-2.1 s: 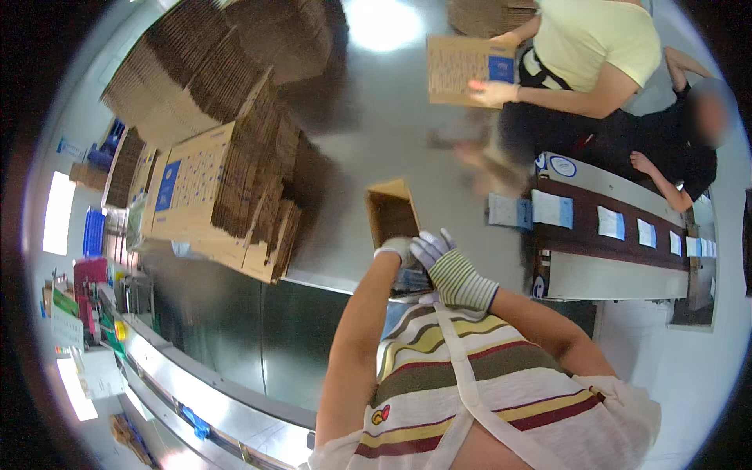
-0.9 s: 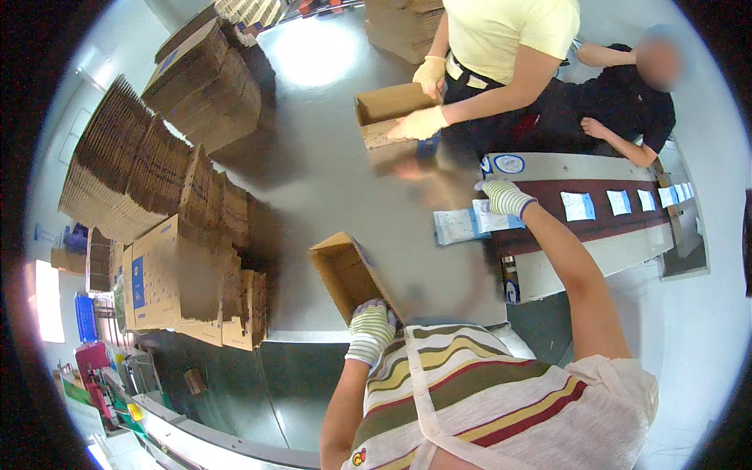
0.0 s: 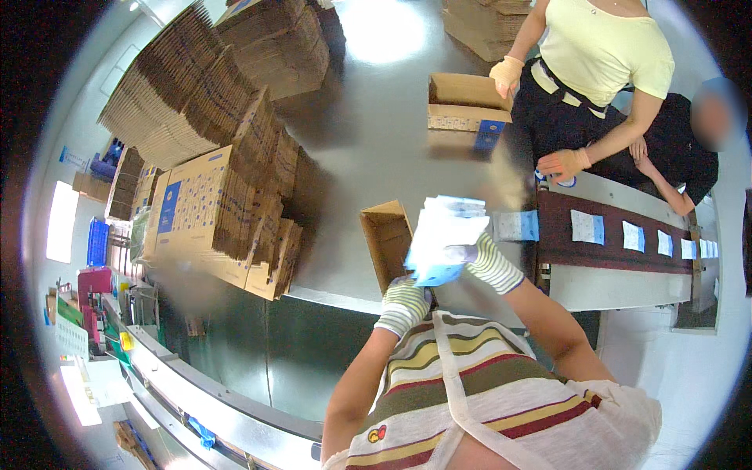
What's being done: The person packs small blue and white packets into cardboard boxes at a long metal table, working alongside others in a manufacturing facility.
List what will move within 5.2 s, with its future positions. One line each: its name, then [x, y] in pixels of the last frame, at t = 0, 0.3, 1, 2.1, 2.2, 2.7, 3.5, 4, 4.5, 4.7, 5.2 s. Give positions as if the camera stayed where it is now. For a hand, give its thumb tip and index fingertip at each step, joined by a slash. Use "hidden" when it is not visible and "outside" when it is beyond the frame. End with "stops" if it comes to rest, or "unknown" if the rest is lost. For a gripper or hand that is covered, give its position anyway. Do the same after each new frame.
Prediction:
brown cardboard box with blue label: [391, 244] [398, 244] [395, 250] [396, 257] [395, 256] [393, 251] [397, 261] [390, 251] [383, 137] outside outside
brown cardboard box with blue label: [190, 203] [190, 203] [190, 203] [190, 203] [190, 203] [190, 203] [190, 203] [190, 203] [190, 203] [190, 203] [178, 212]
bunch of blue and white packets: [445, 240] [395, 261] [402, 285] hidden hidden hidden hidden hidden hidden hidden hidden
bunch of blue and white packets: [515, 226] [515, 226] [515, 226] [515, 226] [515, 220] [472, 262] [385, 246] [389, 236] [384, 125] [369, 40] hidden
left hand: [426, 291]/[421, 284] [430, 286]/[424, 273] [410, 258]/[406, 251] [404, 283]/[401, 260] [404, 283]/[401, 261] [408, 284]/[404, 261] [417, 270]/[413, 247] [414, 266]/[408, 248] [347, 269]/[347, 253] [311, 268]/[306, 250] [239, 174]/[224, 151]
right hand: [441, 248]/[434, 229] [405, 256]/[392, 246] [418, 303]/[414, 261] [518, 210]/[519, 197] [515, 209]/[516, 196] [468, 278]/[472, 252] [403, 252]/[394, 220] [416, 324]/[405, 310] [381, 165]/[385, 144] [364, 137]/[363, 97] [450, 284]/[452, 262]

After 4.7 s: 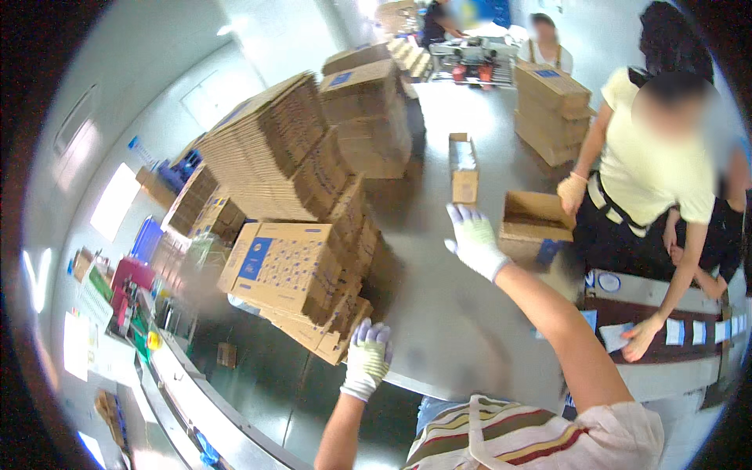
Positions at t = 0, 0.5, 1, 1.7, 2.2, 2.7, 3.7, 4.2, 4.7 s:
brown cardboard box with blue label: [277, 266] [272, 265] [311, 273] [472, 368] [464, 356] [467, 359] [469, 361] [473, 331] [462, 357]
left hand: [388, 345]/[388, 329] [335, 249]/[324, 224] [292, 318]/[288, 293] [411, 348]/[395, 346] [426, 373]/[406, 352] [432, 363]/[417, 347] [486, 380]/[479, 363] [473, 365]/[467, 343] [409, 395]/[400, 389]
right hand: [451, 240]/[454, 205] [502, 374]/[507, 355] [502, 343]/[502, 324] [516, 342]/[514, 337] [498, 355]/[516, 323] [496, 371]/[508, 363] [493, 354]/[495, 350] [498, 342]/[509, 315] [456, 379]/[453, 375]

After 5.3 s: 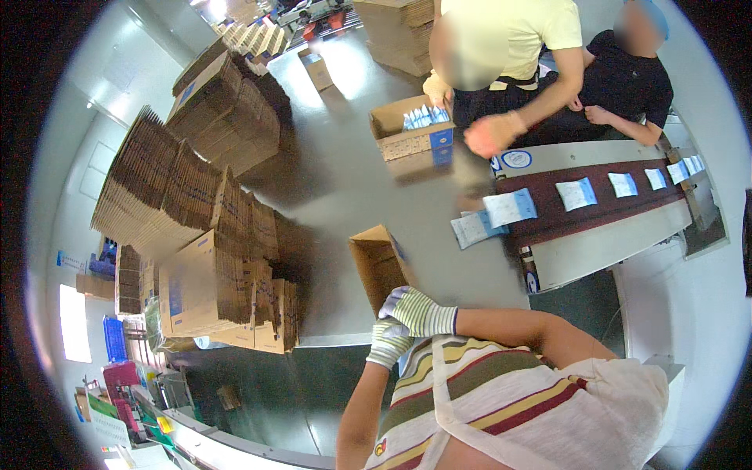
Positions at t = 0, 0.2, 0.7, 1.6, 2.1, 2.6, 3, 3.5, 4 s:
right hand: [395, 325]/[384, 315] [394, 326]/[382, 315] [389, 326]/[381, 314] [389, 324]/[380, 315] [397, 325]/[389, 315] [403, 326]/[393, 315] [400, 323]/[391, 313] [437, 273]/[438, 260] [502, 193]/[500, 184]

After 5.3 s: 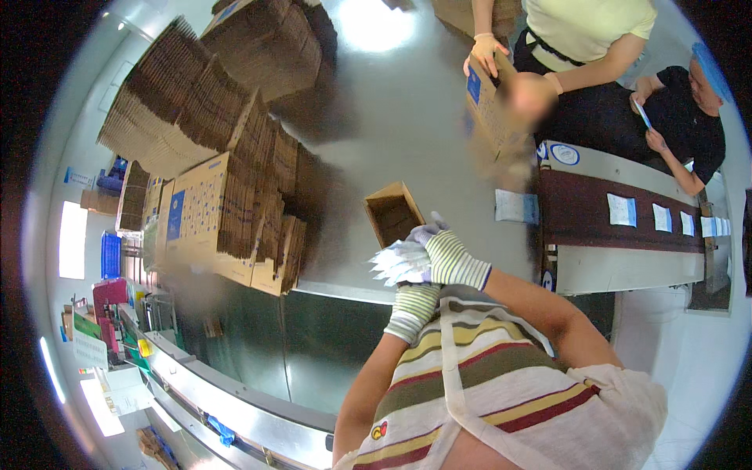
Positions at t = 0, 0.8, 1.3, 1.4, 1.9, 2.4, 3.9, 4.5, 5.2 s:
brown cardboard box with blue label: [397, 223] [399, 240] [395, 256] [404, 260] [393, 247] [391, 257] [405, 249] [402, 251] [394, 258]
bunch of blue and white packets: [402, 263] [394, 267] [420, 287] [434, 292] hidden hidden [420, 289] [420, 301] [413, 307]
bunch of blue and white packets: [516, 207] [516, 207] [516, 207] [516, 207] [516, 207] [521, 203] [402, 247] [419, 284] hidden
left hand: [434, 294]/[432, 284] [406, 227]/[402, 234] [422, 265]/[422, 256] [430, 269]/[429, 263] [424, 280]/[415, 275] [423, 289]/[415, 277] [402, 232]/[400, 232] [418, 260]/[413, 248] [412, 270]/[406, 251]
right hand: [416, 268]/[412, 240] [417, 263]/[414, 251] [434, 274]/[431, 238] [443, 272]/[452, 256] [449, 266]/[454, 266] [522, 195]/[520, 180] [413, 261]/[403, 233] [430, 275]/[439, 243] [516, 184]/[517, 169]

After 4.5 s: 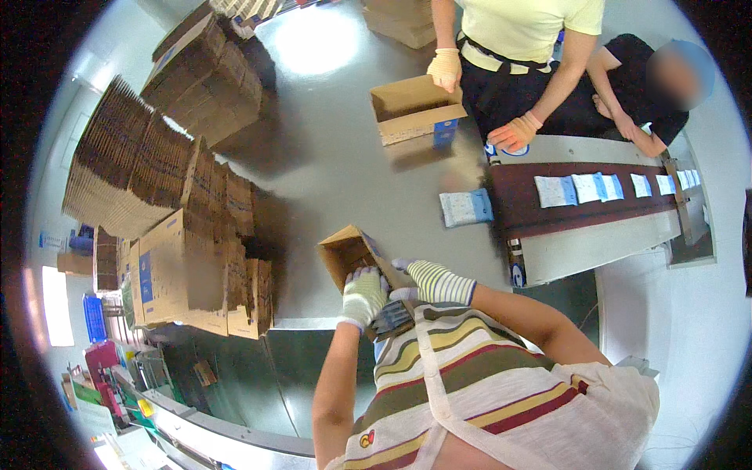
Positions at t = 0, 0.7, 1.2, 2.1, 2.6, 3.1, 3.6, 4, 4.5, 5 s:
brown cardboard box with blue label: [364, 276] [359, 283] [361, 283] [367, 280] [366, 282] [347, 208] [318, 24] stops
brown cardboard box with blue label: [160, 271] [160, 271] [160, 271] [160, 271] [160, 271] [160, 271] [160, 271] [151, 292] [157, 297] [159, 320]
bunch of blue and white packets: [466, 208] [466, 208] [431, 258] [349, 270] [357, 256] [345, 195] hidden hidden hidden hidden
left hand: [383, 280]/[377, 269] [380, 290]/[371, 273] [382, 290]/[373, 272] [396, 279]/[387, 258] [370, 325]/[364, 315] [350, 310]/[337, 297] [170, 253]/[154, 233] [191, 247]/[173, 227] [192, 238]/[173, 217] [190, 293]/[176, 267]
right hand: [395, 295]/[400, 261] [468, 186]/[466, 170] [441, 263]/[436, 245] [368, 275]/[357, 241] [401, 327]/[391, 316] [356, 255]/[351, 241] [388, 272]/[377, 250] [436, 293]/[432, 273] [438, 312]/[433, 294] [435, 314]/[429, 298]

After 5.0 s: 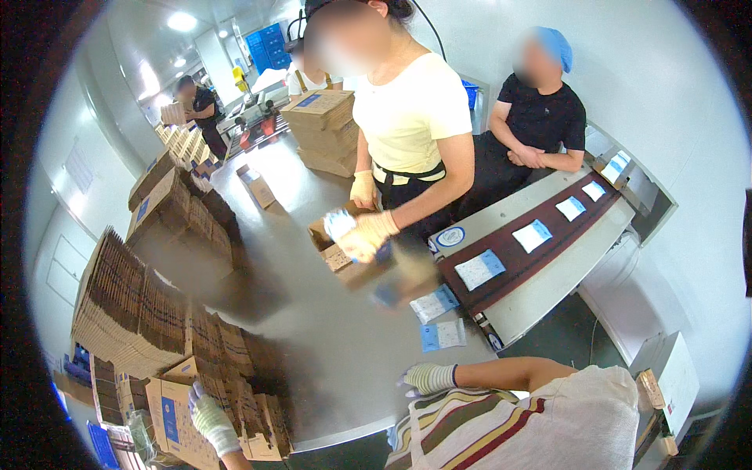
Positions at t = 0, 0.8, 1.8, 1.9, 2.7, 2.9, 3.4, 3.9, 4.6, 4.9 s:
brown cardboard box with blue label: [184, 417] [374, 394] [364, 402] [368, 401] [363, 394] [344, 386] [361, 386] [345, 375] [335, 372] [333, 376]
blue and white packet: [443, 336] [443, 336] [443, 336] [443, 336] [443, 336] [443, 336] [443, 336] [440, 332] [459, 356] [451, 332]
left hand: [205, 405]/[191, 385] [315, 429]/[309, 418] [348, 431]/[339, 421] [346, 431]/[333, 419] [383, 394]/[365, 385] [369, 395]/[352, 390] [362, 428]/[362, 426] [361, 420]/[360, 418] [369, 412]/[367, 411] [369, 413]/[368, 412]
right hand: [409, 395]/[401, 385] [402, 337]/[397, 339] [389, 378]/[381, 357] [390, 381]/[384, 367] [380, 372]/[370, 353] [372, 364]/[372, 333] [368, 401]/[364, 398] [418, 350]/[424, 340] [445, 359]/[441, 358] [444, 331]/[440, 327]

